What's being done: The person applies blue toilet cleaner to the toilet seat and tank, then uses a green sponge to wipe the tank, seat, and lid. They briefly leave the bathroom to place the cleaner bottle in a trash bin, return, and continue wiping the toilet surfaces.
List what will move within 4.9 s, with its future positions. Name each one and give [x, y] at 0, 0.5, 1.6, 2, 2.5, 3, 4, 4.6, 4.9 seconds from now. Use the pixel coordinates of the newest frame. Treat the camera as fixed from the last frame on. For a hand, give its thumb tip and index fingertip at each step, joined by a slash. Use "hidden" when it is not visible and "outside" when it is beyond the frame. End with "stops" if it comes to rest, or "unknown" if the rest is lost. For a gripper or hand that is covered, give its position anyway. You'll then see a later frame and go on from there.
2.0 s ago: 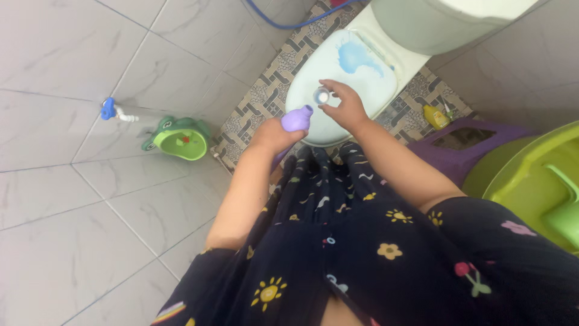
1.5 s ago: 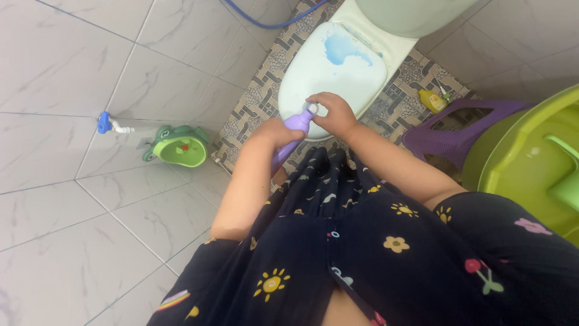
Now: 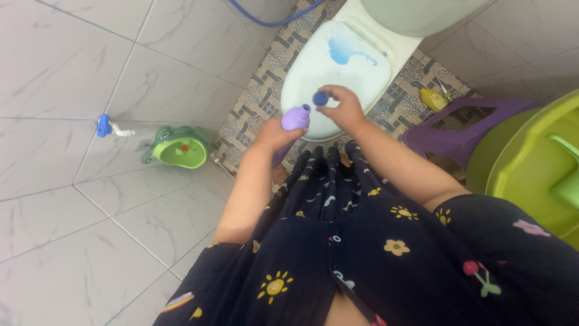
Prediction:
purple cleaner bottle: [292, 124] [276, 114] [264, 139] [278, 123] [296, 132] [317, 118] [329, 97] [327, 93] [329, 86]
clear bottle cap: [320, 98] [335, 59] [343, 74] [346, 81] [329, 109] [350, 93] [358, 71] [355, 69] [356, 63]
left hand: [304, 133]/[292, 124] [288, 119]/[278, 112] [275, 140]/[259, 136] [291, 132]/[277, 122] [309, 140]/[292, 129] [332, 124]/[308, 118] [346, 100]/[318, 99] [344, 97]/[317, 99] [344, 91]/[317, 93]
right hand: [318, 110]/[319, 91] [336, 69]/[334, 52] [338, 48]/[328, 45] [337, 90]/[339, 68] [324, 118]/[327, 99] [344, 105]/[344, 84] [354, 83]/[351, 65] [352, 82]/[348, 65] [353, 76]/[353, 55]

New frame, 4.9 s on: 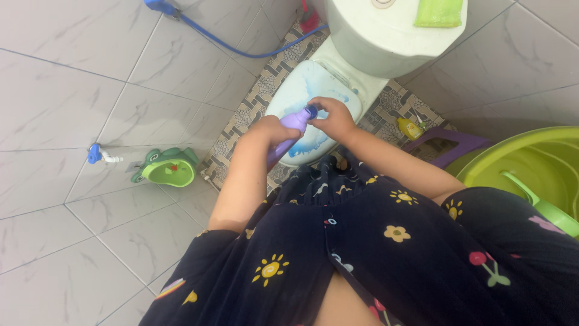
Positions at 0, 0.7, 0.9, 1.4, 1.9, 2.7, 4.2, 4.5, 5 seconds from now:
purple cleaner bottle: [288, 131] [274, 133] [269, 137] [269, 142] [276, 143] [283, 147] [274, 166] [271, 142] [279, 137]
clear bottle cap: [312, 111] [368, 22] outside outside outside hidden [295, 129] [302, 121] [311, 120]
green sponge: [439, 13] [439, 13] [439, 13] [439, 13] [439, 13] outside [255, 123] [249, 113] [265, 107]
left hand: [299, 137]/[280, 135] [285, 131]/[274, 128] [280, 138]/[270, 134] [281, 142]/[269, 138] [288, 145]/[275, 140] [294, 148]/[281, 142] [273, 158]/[266, 144] [258, 144]/[256, 133] [269, 140]/[269, 127]
right hand: [310, 123]/[309, 105] [364, 36]/[370, 16] outside outside outside [416, 12]/[434, 11] [307, 138]/[285, 124] [303, 133]/[298, 115] [309, 132]/[309, 113]

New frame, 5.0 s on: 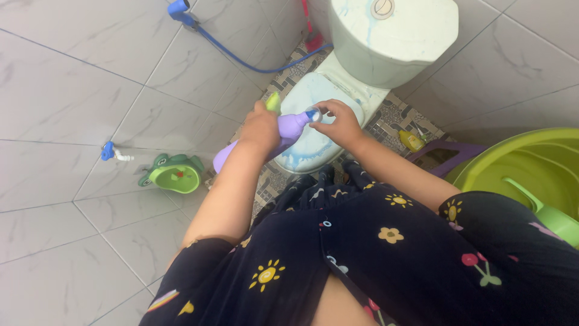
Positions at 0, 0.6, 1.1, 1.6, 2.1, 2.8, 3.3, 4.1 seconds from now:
purple cleaner bottle: [284, 131] [295, 123] [298, 121] [299, 120] [304, 114] [287, 120] [284, 124] [324, 100]
clear bottle cap: [315, 115] [328, 106] [330, 107] [329, 106] [330, 97] [410, 19] [449, 19] [373, 75]
green sponge: [272, 101] [293, 86] [298, 81] [299, 80] [303, 75] [282, 80] [276, 83] [326, 45]
left hand: [275, 133]/[275, 122] [285, 124]/[287, 113] [287, 124]/[286, 109] [291, 119]/[279, 101] [295, 119]/[294, 108] [285, 124]/[275, 112] [282, 124]/[272, 116] [311, 105]/[313, 91]
right hand: [313, 126]/[313, 109] [326, 118]/[327, 102] [327, 116]/[327, 102] [327, 115]/[328, 101] [328, 109]/[330, 94] [409, 31]/[415, 16] [449, 28]/[452, 16] [367, 83]/[373, 67]

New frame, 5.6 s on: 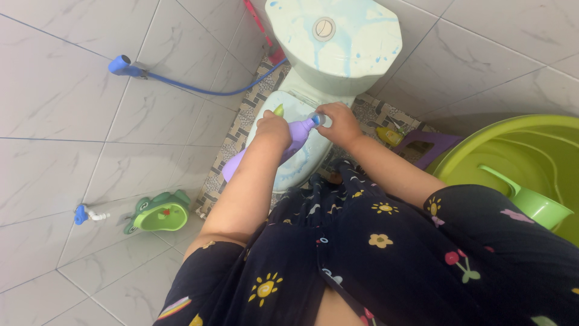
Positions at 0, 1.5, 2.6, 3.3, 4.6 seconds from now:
purple cleaner bottle: [293, 137] [259, 152] [229, 179] [207, 224] [212, 222]
clear bottle cap: [321, 120] [396, 12] [310, 120] [324, 182] [186, 250]
green sponge: [279, 111] [240, 131] [195, 155] [179, 202] [187, 204]
left hand: [286, 139]/[267, 119] [256, 155]/[246, 146] [219, 176]/[211, 169] [204, 224]/[193, 217] [208, 225]/[200, 218]
right hand: [318, 126]/[318, 115] [408, 10]/[404, 4] [311, 129]/[320, 110] [333, 189]/[327, 179] [198, 252]/[176, 249]

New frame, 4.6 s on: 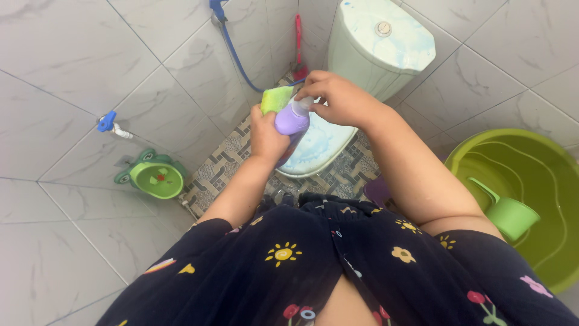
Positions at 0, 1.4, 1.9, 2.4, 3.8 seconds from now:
purple cleaner bottle: [290, 124] [295, 123] [315, 123] [385, 135] outside
clear bottle cap: [302, 104] [308, 103] [330, 112] [415, 125] outside
green sponge: [276, 99] [287, 94] [311, 93] [389, 105] outside
left hand: [286, 125]/[279, 118] [289, 121]/[286, 111] [307, 122]/[308, 112] [378, 131]/[377, 125] outside
right hand: [311, 109]/[295, 100] [316, 114]/[304, 99] [329, 106]/[350, 109] [406, 133]/[419, 125] outside

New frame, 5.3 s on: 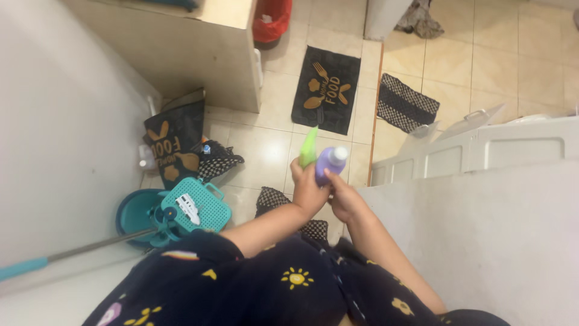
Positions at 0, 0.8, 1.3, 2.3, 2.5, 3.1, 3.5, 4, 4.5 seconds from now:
purple cleaner bottle: [330, 165] [348, 57] [293, 53] [267, 57] [267, 57] [267, 57] hidden hidden hidden
clear bottle cap: [339, 154] [342, 49] [290, 48] [265, 51] [265, 51] hidden hidden hidden hidden
green sponge: [308, 148] [289, 52] [289, 71] [299, 75] [297, 31] outside [259, 90] [242, 258] outside
left hand: [330, 182]/[319, 162] [296, 66]/[298, 58] [299, 78]/[295, 73] [311, 78]/[306, 75] [305, 39]/[304, 35] outside [284, 96]/[276, 89] [267, 268]/[266, 289] outside
right hand: [328, 171]/[320, 172] [348, 76]/[353, 66] [295, 66]/[294, 62] [290, 64]/[288, 56] [315, 36]/[311, 31] outside [264, 80]/[240, 92] [236, 246]/[221, 247] outside

